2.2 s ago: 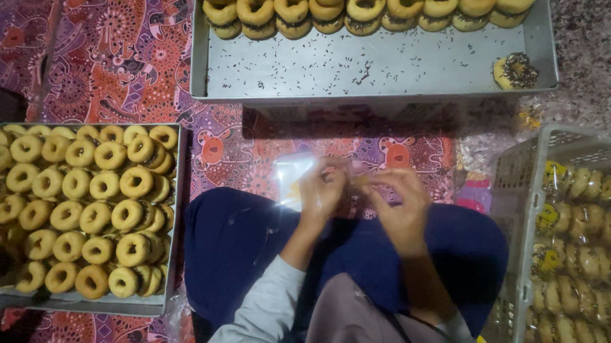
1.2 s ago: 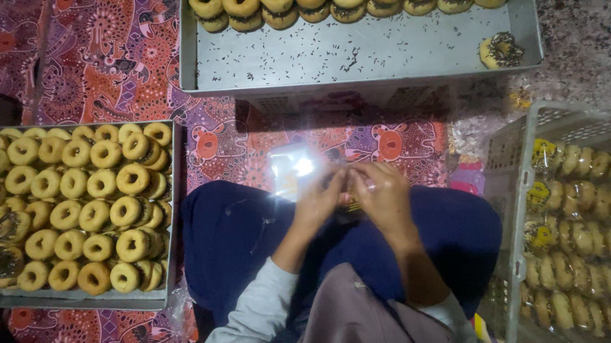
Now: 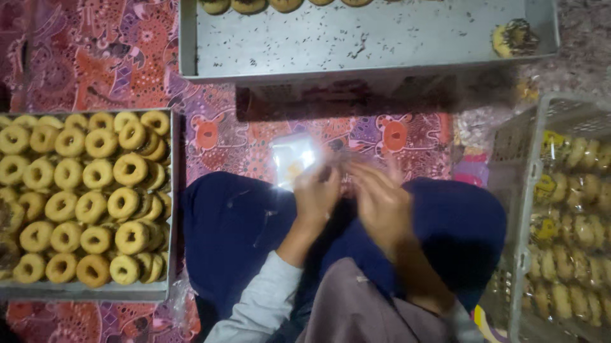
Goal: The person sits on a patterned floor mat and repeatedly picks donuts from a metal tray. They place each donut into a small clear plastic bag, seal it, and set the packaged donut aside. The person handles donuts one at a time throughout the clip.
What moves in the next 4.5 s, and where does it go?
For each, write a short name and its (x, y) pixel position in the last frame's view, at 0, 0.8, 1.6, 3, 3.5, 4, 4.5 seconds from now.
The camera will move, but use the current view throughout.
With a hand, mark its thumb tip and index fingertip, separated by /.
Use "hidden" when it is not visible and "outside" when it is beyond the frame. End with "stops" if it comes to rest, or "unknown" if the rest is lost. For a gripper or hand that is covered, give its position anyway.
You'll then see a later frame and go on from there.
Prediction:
chocolate sprinkle donut: (515, 39) (505, 56) (349, 170) (250, 222) (202, 267) (207, 263) (243, 233)
clear bag with yellow logo: (346, 170) (298, 142) (351, 146) (263, 194) (245, 234) (248, 237) (266, 218)
left hand: (334, 167)/(336, 158) (270, 120)/(283, 119) (328, 132)/(331, 120) (291, 221)/(275, 197) (228, 229)/(234, 223) (240, 224)/(242, 214) (221, 228)/(211, 214)
right hand: (361, 176)/(356, 163) (489, 82)/(529, 53) (360, 171)/(363, 150) (295, 206)/(285, 179) (256, 230)/(254, 217) (236, 225)/(222, 212) (267, 222)/(263, 207)

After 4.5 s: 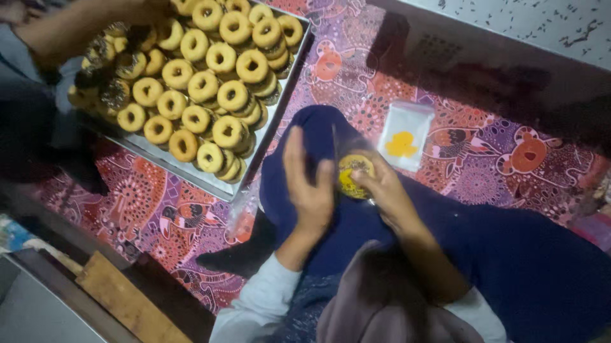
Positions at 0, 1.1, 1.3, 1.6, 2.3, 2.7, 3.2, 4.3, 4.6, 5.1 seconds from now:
large metal tray of donuts: (525, 21) (525, 21) (525, 21) (525, 21) (525, 21) (525, 21) (525, 21) outside (591, 17) outside
chocolate sprinkle donut: (355, 175) (338, 149) (335, 153) (338, 144) (400, 174) (569, 319) outside hidden hidden hidden
clear bag with yellow logo: (355, 171) (338, 149) (335, 153) (338, 144) (400, 174) (571, 315) outside hidden hidden hidden
left hand: (323, 161)/(317, 143) (312, 141)/(318, 145) (308, 141)/(314, 145) (312, 147)/(314, 153) (395, 186)/(394, 162) (527, 323)/(570, 328) (502, 233)/(509, 229) (452, 205)/(454, 199) (471, 204)/(471, 170) (445, 196)/(426, 154)
right hand: (357, 176)/(354, 159) (361, 148)/(365, 135) (349, 148)/(351, 142) (363, 157)/(365, 155) (414, 173)/(410, 169) (582, 311)/(553, 279) outside outside outside outside

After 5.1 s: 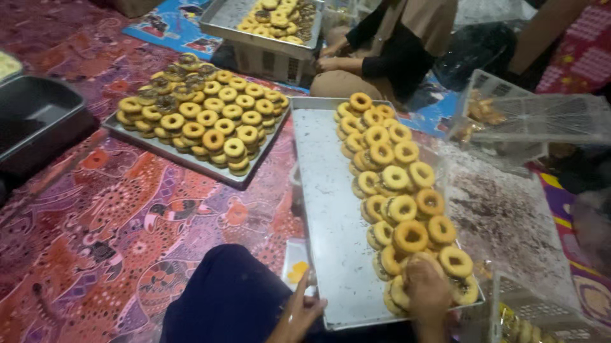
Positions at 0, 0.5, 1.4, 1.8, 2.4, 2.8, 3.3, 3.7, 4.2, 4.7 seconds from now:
large metal tray of donuts: (380, 212) (379, 217) (420, 202) (395, 182) (380, 169) (380, 169) (380, 169) (380, 169) (380, 169) (374, 167)
crumpled clear plastic wrapper: outside outside outside outside outside outside (101, 341) (298, 305) (201, 272) (97, 340)
left hand: (324, 305)/(307, 272) (316, 323)/(310, 292) outside/(153, 341) outside outside outside outside (288, 288)/(280, 270) (186, 271)/(185, 258) (258, 237)/(255, 222)
right hand: (415, 266)/(415, 265) (447, 261)/(444, 256) (355, 285)/(344, 278) (378, 251)/(365, 261) (327, 200)/(314, 208) (305, 275)/(298, 278) (309, 290)/(304, 285) (301, 293)/(304, 286) (348, 276)/(340, 277) (477, 232)/(470, 232)

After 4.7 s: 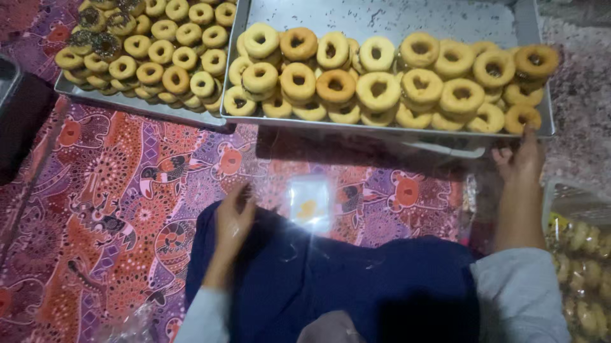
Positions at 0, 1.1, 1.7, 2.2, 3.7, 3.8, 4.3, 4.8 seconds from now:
large metal tray of donuts: (387, 62) (385, 84) (385, 86) (371, 107) stops
pale donut with sprinkles: (379, 91) (379, 91) (379, 91) (379, 91) (366, 174) (339, 185) (315, 198) (265, 263)
clear bag with yellow logo: hidden hidden hidden (313, 199) (296, 162) (307, 166) (306, 185) (267, 254)
left hand: (251, 201)/(244, 185) (286, 121)/(294, 116) (295, 128)/(300, 134) (317, 199)/(316, 188) (267, 156)/(288, 146) (275, 156)/(291, 145) (335, 243)/(318, 196) (249, 244)/(254, 235)
right hand: (534, 123)/(523, 124) (484, 126)/(469, 119) (487, 131)/(470, 125) (341, 178)/(351, 167) (367, 182)/(380, 148) (333, 202)/(348, 172) (313, 200)/(317, 171) (264, 255)/(260, 247)

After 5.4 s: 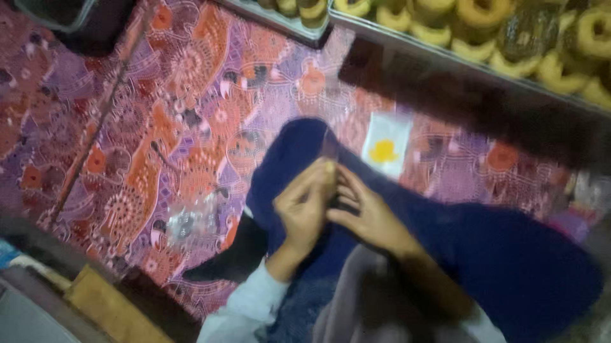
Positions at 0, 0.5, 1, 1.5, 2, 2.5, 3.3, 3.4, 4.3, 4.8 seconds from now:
pale donut with sprinkles: (328, 176) (317, 165) (382, 148) (401, 151) (423, 154) (452, 158) stops
clear bag with yellow logo: (328, 170) (317, 165) (382, 148) (400, 151) (423, 154) (452, 158) stops
chocolate sprinkle donut: (528, 34) (528, 34) (528, 34) (528, 34) (528, 34) (528, 34) (455, 79) (458, 84) (424, 81) (347, 160)
clear bag with yellow logo: hidden hidden hidden (387, 139) (442, 110) (418, 80) (440, 58) (445, 62) (415, 61) (344, 161)
left hand: (320, 174)/(319, 164) (297, 172)/(301, 169) (368, 150)/(365, 147) (391, 143)/(394, 133) (432, 130)/(441, 121) (405, 69)/(406, 61) (462, 105)/(468, 88) (412, 97)/(419, 80) (434, 78)/(434, 66) (342, 172)/(348, 164)
right hand: (341, 196)/(340, 165) (341, 162)/(339, 163) (390, 144)/(401, 135) (421, 124)/(438, 112) (443, 128)/(450, 99) (507, 62)/(571, 29) (447, 107)/(481, 69) (438, 112)/(471, 71) (429, 102)/(474, 67) (365, 174)/(366, 156)

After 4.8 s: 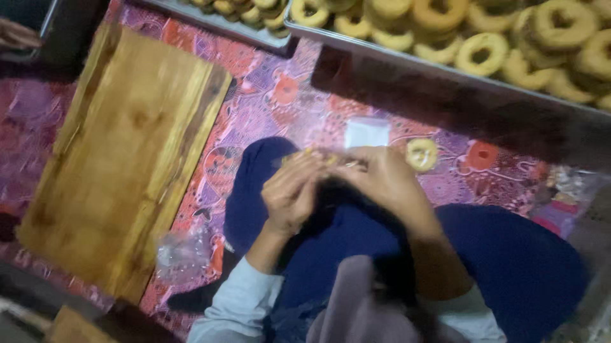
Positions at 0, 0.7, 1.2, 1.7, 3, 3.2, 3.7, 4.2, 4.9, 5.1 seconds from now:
chocolate sprinkle donut: (315, 160) (298, 195) (313, 199) (356, 150) hidden hidden hidden hidden hidden hidden
clear bag with yellow logo: (315, 160) (303, 188) (314, 197) (356, 150) hidden hidden hidden hidden hidden hidden
golden brown donut with sprinkles: (439, 11) (439, 11) (439, 11) (439, 11) (439, 11) (439, 11) (439, 11) (450, 3) (375, 85) (338, 131)
clear bag with yellow logo: hidden hidden hidden hidden (381, 142) (432, 138) (434, 93) (351, 66) (374, 86) (336, 123)
left hand: (313, 172)/(319, 163) (279, 178)/(286, 172) (291, 172)/(302, 171) (340, 159)/(337, 160) (378, 133)/(384, 121) (419, 150)/(437, 132) (427, 129)/(424, 100) (316, 55)/(326, 50) (395, 119)/(362, 84) (361, 181)/(354, 139)
right hand: (339, 171)/(338, 153) (332, 157)/(331, 148) (330, 166)/(314, 166) (369, 147)/(370, 143) unknown

